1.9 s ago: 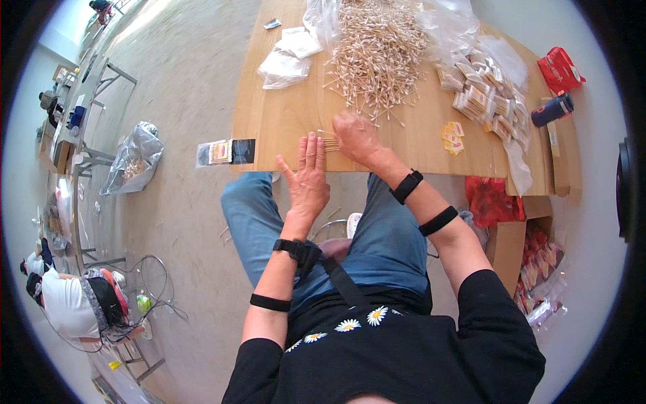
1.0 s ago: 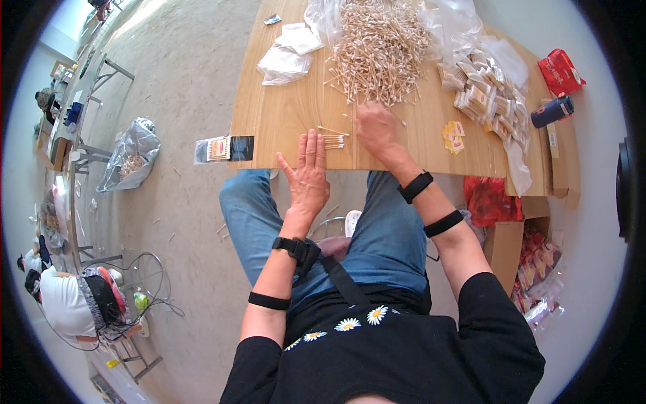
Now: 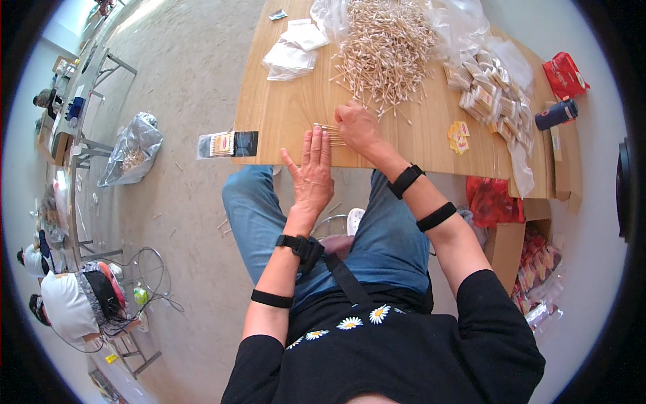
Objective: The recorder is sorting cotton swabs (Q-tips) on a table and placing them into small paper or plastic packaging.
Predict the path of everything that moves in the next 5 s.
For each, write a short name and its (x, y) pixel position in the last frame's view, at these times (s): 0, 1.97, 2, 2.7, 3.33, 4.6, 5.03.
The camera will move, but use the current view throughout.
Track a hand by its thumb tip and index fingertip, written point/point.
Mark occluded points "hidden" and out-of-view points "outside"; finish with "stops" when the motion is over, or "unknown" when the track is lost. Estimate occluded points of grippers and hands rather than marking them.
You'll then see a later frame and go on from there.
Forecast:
right hand: (342, 120)/(342, 121) (337, 175)/(334, 129) stops

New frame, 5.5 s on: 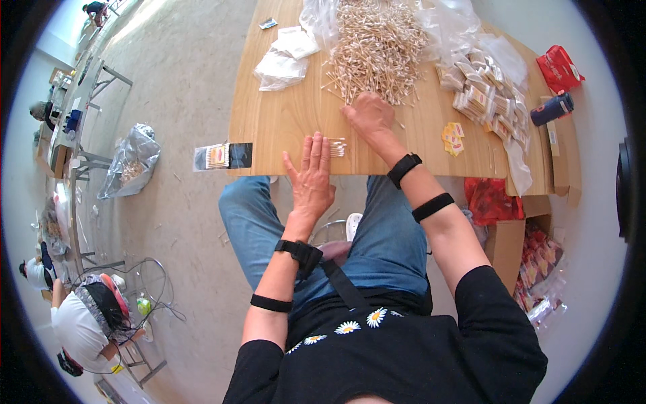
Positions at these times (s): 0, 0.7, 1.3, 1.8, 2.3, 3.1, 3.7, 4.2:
row of cotton swabs: (334, 147) (334, 147) (333, 146) (333, 146) (335, 144) (319, 145) stops
right hand: (351, 107)/(360, 104) (345, 123)/(346, 122) (344, 133)/(343, 131) (340, 134)/(337, 133) (340, 180)/(342, 132) (330, 175)/(328, 131) (326, 177)/(324, 131) unknown

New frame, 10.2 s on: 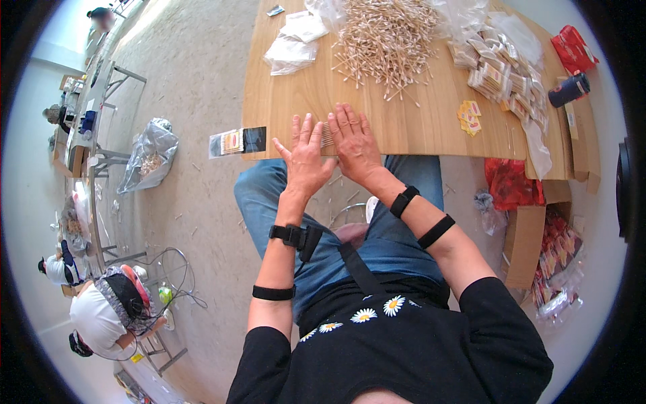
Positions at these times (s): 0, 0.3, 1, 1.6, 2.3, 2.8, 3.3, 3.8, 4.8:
row of cotton swabs: (327, 134) (324, 135) (333, 135) (329, 134) (336, 136) (335, 133) (331, 135) (327, 137) (266, 135)
small clear swab packet with yellow label: (226, 143) (226, 143) (226, 143) (226, 143) (226, 143) (226, 143) (232, 143) (245, 145) (232, 141)
left hand: (331, 160)/(319, 124) (327, 171)/(310, 128) (324, 163)/(318, 126) (323, 157)/(319, 123) (331, 161)/(325, 124) (313, 167)/(285, 138) (233, 140)/(244, 143) (243, 136)/(248, 138) (235, 136)/(239, 135)
right hand: (340, 152)/(332, 116) (336, 155)/(331, 117) (343, 159)/(346, 117) (342, 155)/(334, 120) (345, 160)/(337, 119) (344, 165)/(336, 119) unknown

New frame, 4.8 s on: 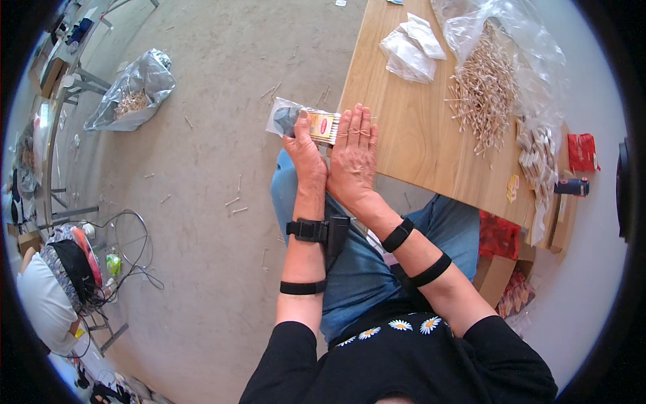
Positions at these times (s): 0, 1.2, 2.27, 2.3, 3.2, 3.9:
row of cotton swabs: (343, 129) (342, 133) (325, 130) stops
left hand: (301, 113)/(306, 114) (301, 113)/(308, 115) (286, 106)/(290, 110) stops
right hand: (327, 149)/(351, 111) (328, 163)/(359, 113) (322, 169)/(350, 113) stops

